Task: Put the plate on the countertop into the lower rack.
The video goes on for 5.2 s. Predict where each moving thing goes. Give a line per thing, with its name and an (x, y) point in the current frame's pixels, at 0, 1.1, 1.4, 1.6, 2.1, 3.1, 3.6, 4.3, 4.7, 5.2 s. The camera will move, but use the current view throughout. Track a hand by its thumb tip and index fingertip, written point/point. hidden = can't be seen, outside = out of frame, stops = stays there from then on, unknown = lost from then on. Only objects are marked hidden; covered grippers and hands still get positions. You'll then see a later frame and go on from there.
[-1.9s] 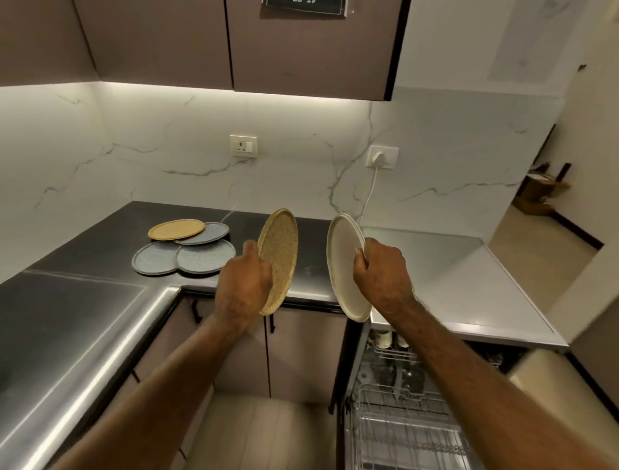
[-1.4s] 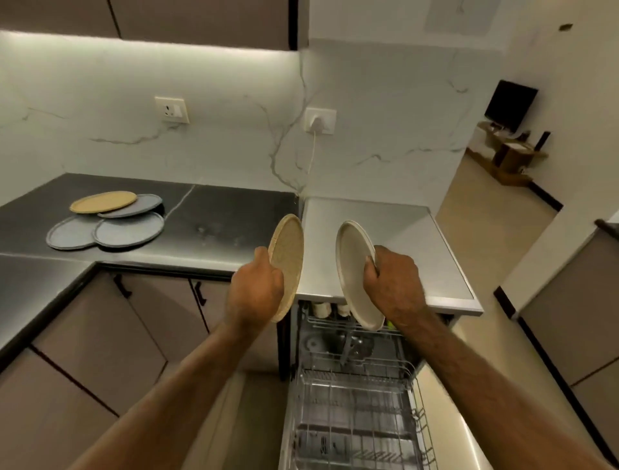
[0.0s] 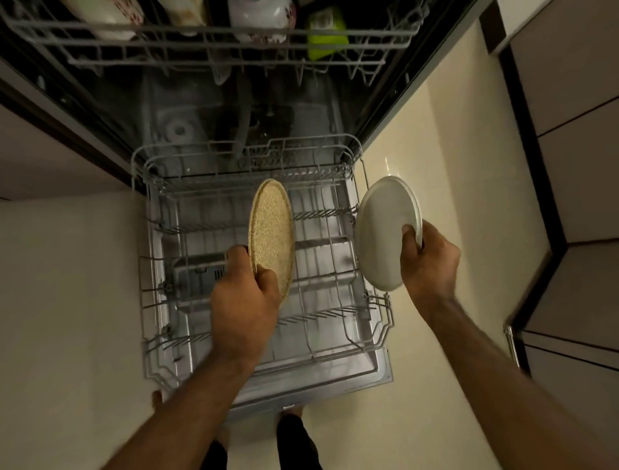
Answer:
white plate: (387, 233) (367, 236) (376, 223) stops
large tan speckled plate: (272, 241) (294, 255) (302, 246) (310, 249) (366, 225) (352, 250) (348, 265) (338, 283) (338, 283) hidden
left hand: (258, 268)/(249, 265) (273, 269)/(271, 271) (263, 262)/(267, 264) (262, 263)/(264, 261) (287, 260)/(248, 249) (271, 282)/(242, 267) (231, 296)/(208, 277) (128, 301)/(90, 263) unknown
right hand: (412, 227)/(411, 245) (368, 230)/(402, 218) (359, 249)/(384, 231) (341, 267)/(346, 262) (379, 248)/(390, 227) (356, 272)/(378, 257) (351, 287)/(377, 270) (308, 288)/(348, 253) unknown

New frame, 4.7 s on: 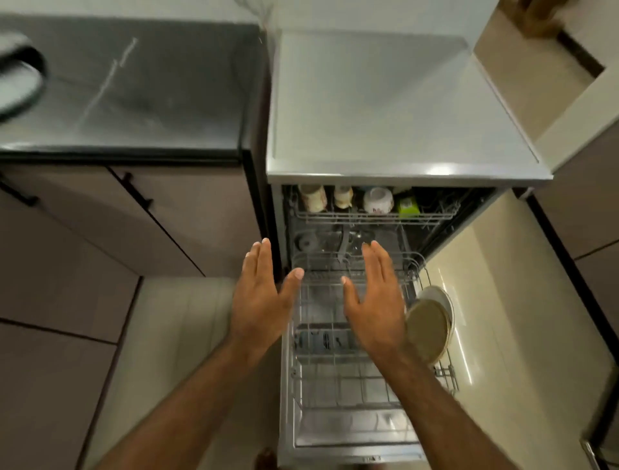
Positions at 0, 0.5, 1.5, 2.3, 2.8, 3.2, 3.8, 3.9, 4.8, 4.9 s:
left hand: (295, 264)/(260, 232) (107, 104)/outside outside outside outside outside outside outside outside outside
right hand: (344, 275)/(365, 241) (218, 170)/(243, 57) outside outside outside outside outside outside outside outside

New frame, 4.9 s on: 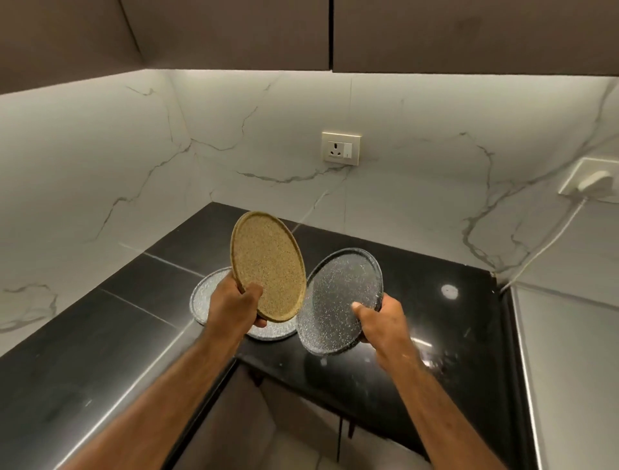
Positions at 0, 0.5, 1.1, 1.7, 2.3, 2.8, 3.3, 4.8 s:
small tan speckled plate: (268, 266) (256, 378) outside outside outside outside outside outside
dark grey speckled plate: (339, 301) (385, 445) outside hidden outside outside outside outside
left hand: (256, 288)/(256, 279) (238, 446)/(239, 401) outside outside outside outside outside outside
right hand: (354, 303)/(357, 294) outside/(416, 440) outside unknown

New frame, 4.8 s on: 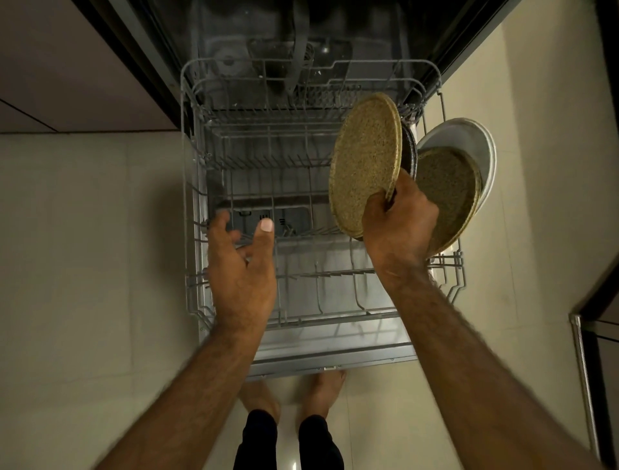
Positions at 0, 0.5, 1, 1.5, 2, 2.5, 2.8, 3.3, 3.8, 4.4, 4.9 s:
small tan speckled plate: (366, 166) (361, 174) (345, 186) (344, 195) (349, 186) (349, 197) (349, 197) (349, 197) (349, 197) hidden hidden
left hand: (263, 221)/(229, 210) (259, 229)/(227, 217) (262, 237)/(233, 224) (257, 234)/(227, 220) (262, 259)/(234, 241) (283, 248)/(226, 199) (267, 130)/outside unknown
right hand: (385, 189)/(387, 171) (370, 198)/(379, 178) (343, 219)/(360, 201) (345, 232)/(360, 203) (347, 235)/(359, 218) (350, 239)/(374, 209) (357, 180)/(402, 87) unknown

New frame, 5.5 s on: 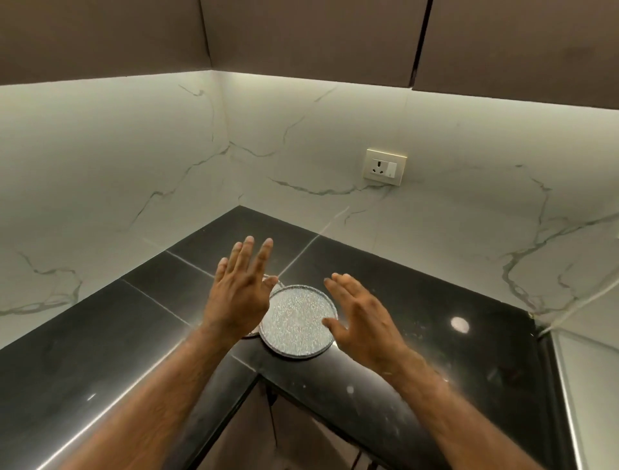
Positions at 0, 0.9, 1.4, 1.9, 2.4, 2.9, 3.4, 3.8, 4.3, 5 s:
blue-grey speckled plate: (297, 321) (297, 321) (295, 317) (315, 296) (351, 340) outside outside hidden hidden outside
blue-grey speckled plate: (254, 331) (254, 331) (245, 300) (255, 280) (275, 341) outside outside hidden hidden outside
left hand: (275, 274)/(265, 236) (252, 304)/(226, 272) (242, 290)/(227, 285) (245, 268)/(242, 276) (259, 332)/(260, 352) outside outside unknown
right hand: (320, 316)/(326, 272) (296, 306)/(310, 273) (300, 291)/(307, 281) (319, 271)/(327, 283) (365, 320)/(371, 346) outside outside unknown

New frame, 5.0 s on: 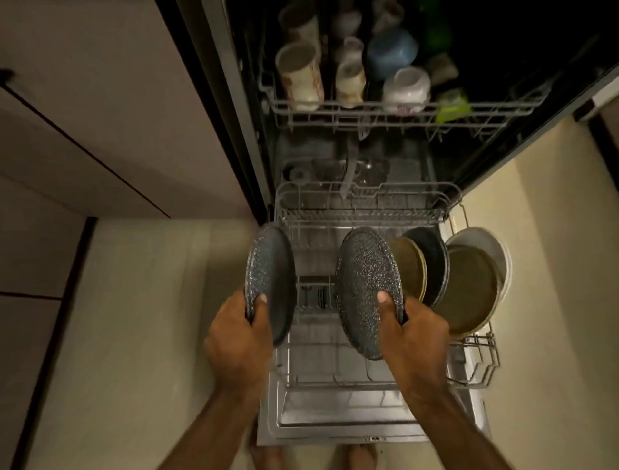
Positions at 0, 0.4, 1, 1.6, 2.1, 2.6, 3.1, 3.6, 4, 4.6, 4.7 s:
large tan speckled plate: (468, 290) (468, 290) (468, 290) (468, 290) (468, 290) (468, 290) (468, 290) (468, 290) (468, 294) (486, 279) (488, 277)
blue-grey speckled plate: (368, 293) (356, 289) (345, 289) (352, 278) (291, 268) (304, 264) stops
blue-grey speckled plate: (271, 284) (272, 269) stops
left hand: (256, 294)/(255, 308) (264, 280)/(261, 287) (280, 296)/(275, 291) (309, 303)/(312, 319) (290, 296)/(288, 296) (307, 292)/(300, 284) (316, 300)/(296, 306) (353, 321)/(340, 321) (360, 324)/(347, 323) (369, 320)/(356, 317) (372, 318)/(357, 316)
right hand: (383, 289)/(383, 307) (365, 292)/(368, 304) (355, 292)/(357, 309) (374, 292)/(367, 309) (366, 306)/(372, 306) (386, 306)/(401, 292) (450, 315)/(464, 304) (475, 311)/(511, 297) (477, 318)/(506, 296) (491, 301)/(522, 277) (494, 301)/(526, 277)

